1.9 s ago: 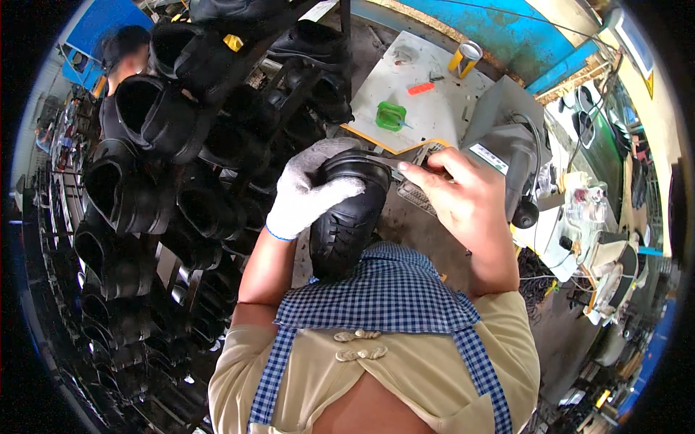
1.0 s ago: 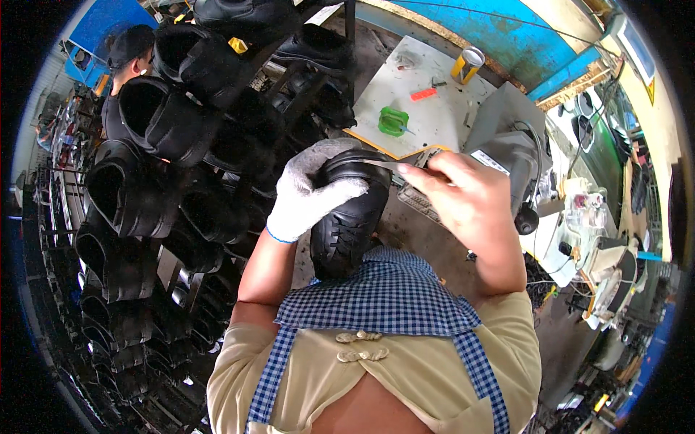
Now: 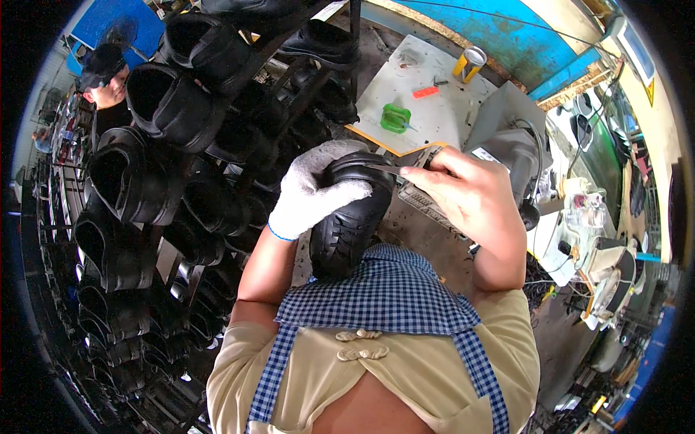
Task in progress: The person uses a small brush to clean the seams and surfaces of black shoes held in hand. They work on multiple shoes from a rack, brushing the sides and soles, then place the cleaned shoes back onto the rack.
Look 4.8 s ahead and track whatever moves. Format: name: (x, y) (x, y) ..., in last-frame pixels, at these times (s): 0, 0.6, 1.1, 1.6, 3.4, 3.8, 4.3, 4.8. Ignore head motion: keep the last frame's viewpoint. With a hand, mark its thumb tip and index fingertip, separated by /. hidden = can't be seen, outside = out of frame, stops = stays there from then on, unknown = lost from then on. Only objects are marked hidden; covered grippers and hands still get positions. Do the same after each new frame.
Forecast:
slim metal scraper tool: (391, 169) (394, 170) (401, 152) (402, 160) hidden (379, 227) (484, 203) hidden
black lace-up shoe: (350, 216) (339, 196) (356, 202) (342, 200) (294, 75) stops
black lace-up shoe: (258, 104) (258, 104) (258, 104) (258, 104) (359, 193) (344, 209) (358, 215) (363, 183)
left hand: (366, 190)/(361, 150) (343, 164)/(334, 129) (370, 176)/(360, 138) (346, 168)/(334, 131) (358, 198)/(376, 169) (364, 222)/(372, 184) (350, 211)/(361, 182) (403, 283)/(415, 258)
right hand: (431, 187)/(411, 173) (407, 187)/(404, 169) (434, 169)/(417, 152) (401, 178)/(402, 153) (401, 200)/(416, 159) (401, 211)/(400, 205) (432, 203)/(423, 197) (441, 203)/(404, 193)

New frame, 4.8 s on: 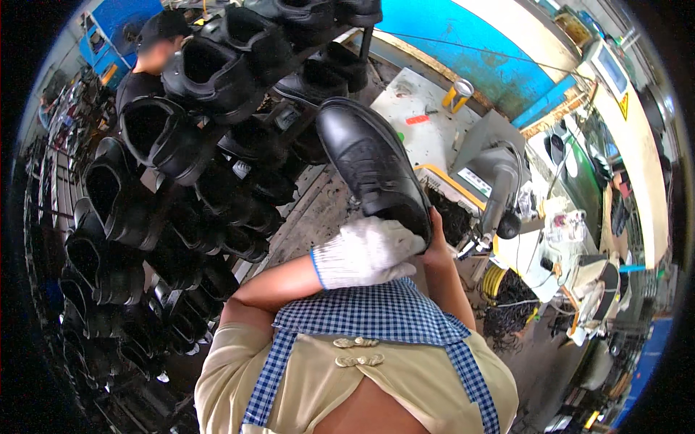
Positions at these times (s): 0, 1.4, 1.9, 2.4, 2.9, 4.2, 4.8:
slim metal scraper tool: hidden (365, 186) (395, 179) hidden hidden (453, 176) (442, 188)
black lace-up shoe: (375, 174) (330, 230) (328, 220) (331, 164) (294, 124) (289, 113) (289, 113)
black lace-up shoe: (254, 141) (254, 141) (254, 141) (252, 146) (251, 151) (367, 208) (371, 180)
left hand: (405, 270)/(415, 246) (348, 207)/(337, 171) (343, 193)/(333, 160) (295, 125)/(282, 110) (288, 155)/(268, 150) (371, 220)/(375, 194) (372, 199)/(378, 183)
right hand: (434, 205)/(400, 198) (402, 201)/(379, 188) (391, 208)/(392, 175) (372, 217)/(354, 209) (321, 126)/(309, 139) (398, 192)/(400, 190) (427, 207)/(415, 215)

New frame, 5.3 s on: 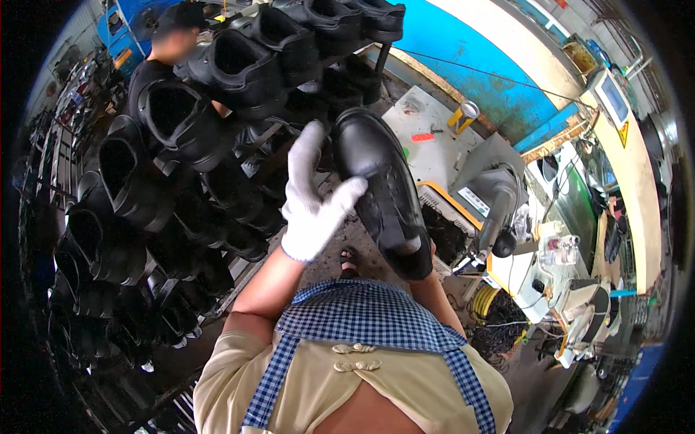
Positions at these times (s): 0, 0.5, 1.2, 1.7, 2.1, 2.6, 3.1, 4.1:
slim metal scraper tool: (424, 217) (393, 240) (401, 231) hidden hidden hidden (377, 212) hidden
black lace-up shoe: (382, 192) (349, 247) (360, 247) (314, 190) (280, 152) (265, 150) stops
black lace-up shoe: (226, 190) (226, 190) (226, 190) (226, 190) (236, 194) (252, 201) (304, 225) (348, 223)
left hand: (359, 183)/(335, 139) (367, 235)/(368, 190) (375, 249)/(382, 207) (271, 142)/(271, 138) (245, 187)/(214, 167) (254, 214)/(247, 203) (284, 237)/(300, 211) (318, 212)/(291, 172)
right hand: (432, 241)/(390, 215) (396, 220)/(388, 208) (412, 229)/(416, 216) (354, 263)/(367, 210) (292, 194)/(302, 153) (301, 238)/(304, 186) (340, 238)/(343, 190) (374, 244)/(358, 222)

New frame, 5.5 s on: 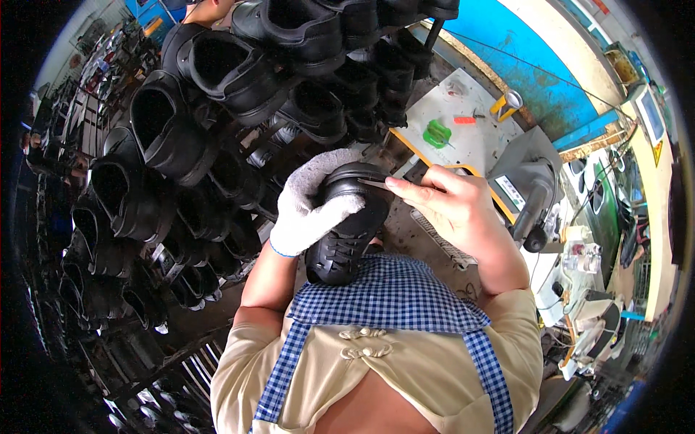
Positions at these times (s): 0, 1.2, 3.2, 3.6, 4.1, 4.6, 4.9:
slim metal scraper tool: (380, 184) (380, 194) (368, 234) (410, 216) (460, 193) (465, 186) (458, 182)
black lace-up shoe: (347, 222) (321, 210) (319, 108) stops
black lace-up shoe: (235, 179) (235, 179) (349, 227) (370, 206) (400, 171) (399, 168) (391, 167)
left hand: (361, 204)/(351, 158) (309, 171)/(300, 140) (331, 223)/(358, 211) (358, 212)/(378, 198) (419, 199)/(424, 192) (431, 196)/(433, 183) (425, 194)/(427, 181)
right hand: (418, 201)/(391, 182) (382, 211)/(380, 191) (380, 227)/(376, 219) (412, 216)/(415, 202) (466, 234)/(465, 203) (468, 225)/(472, 196) (458, 221)/(468, 191)

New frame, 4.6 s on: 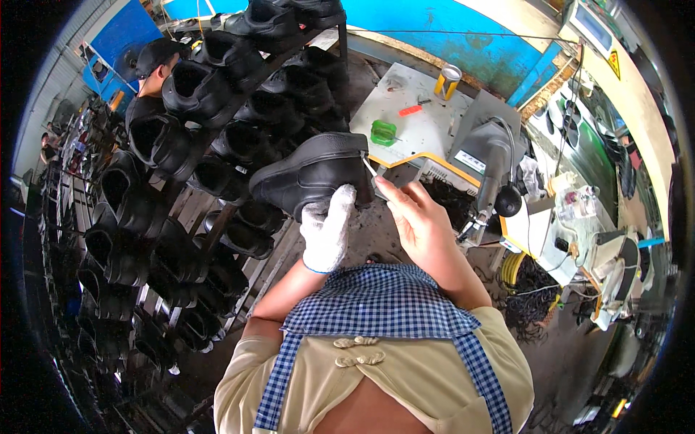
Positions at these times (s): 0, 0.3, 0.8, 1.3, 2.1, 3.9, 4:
slim metal scraper tool: (374, 171) (366, 170) (383, 153) (368, 191) hidden (359, 194) (355, 203)
black lace-up shoe: (313, 176) (307, 178) (331, 184) (336, 190) (362, 165) (298, 247) (288, 246)
left hand: (345, 191)/(345, 179) (340, 191)/(341, 179) (347, 204)/(353, 190) (347, 212)/(355, 205) (361, 241)/(361, 208) (280, 225)/(265, 192) (268, 220)/(253, 191)
right hand: (395, 207)/(380, 178) (384, 207)/(373, 175) (385, 171)/(382, 154) (382, 189)/(383, 181) (409, 205)/(375, 204) (358, 221)/(353, 203) (354, 228)/(352, 209)

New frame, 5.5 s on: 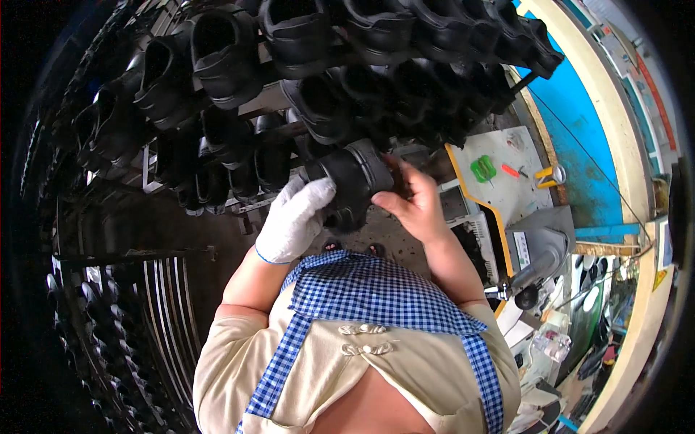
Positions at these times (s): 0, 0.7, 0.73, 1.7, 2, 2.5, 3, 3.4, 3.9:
slim metal scraper tool: hidden (503, 176) (499, 182) hidden hidden (460, 181) (426, 179) (416, 163) hidden
black lace-up shoe: (347, 179) (404, 195) (408, 196) (433, 181) (441, 188) (413, 202) (383, 211) (373, 212) (302, 189)
left hand: (326, 184)/(348, 165) (390, 205)/(404, 190) (392, 207)/(406, 191) (432, 271)/(437, 252) (433, 167)/(410, 108) (429, 191)/(430, 139) (406, 202)/(402, 151) (393, 205)/(386, 149) (259, 134)/(254, 122)
right hand: (371, 199)/(376, 159) (473, 178)/(466, 176) (466, 183)/(463, 179) (461, 232)/(440, 216) (471, 240)/(437, 215) (467, 209)/(468, 187) (453, 207)/(435, 186) (441, 189)/(429, 167) (353, 232)/(341, 231)

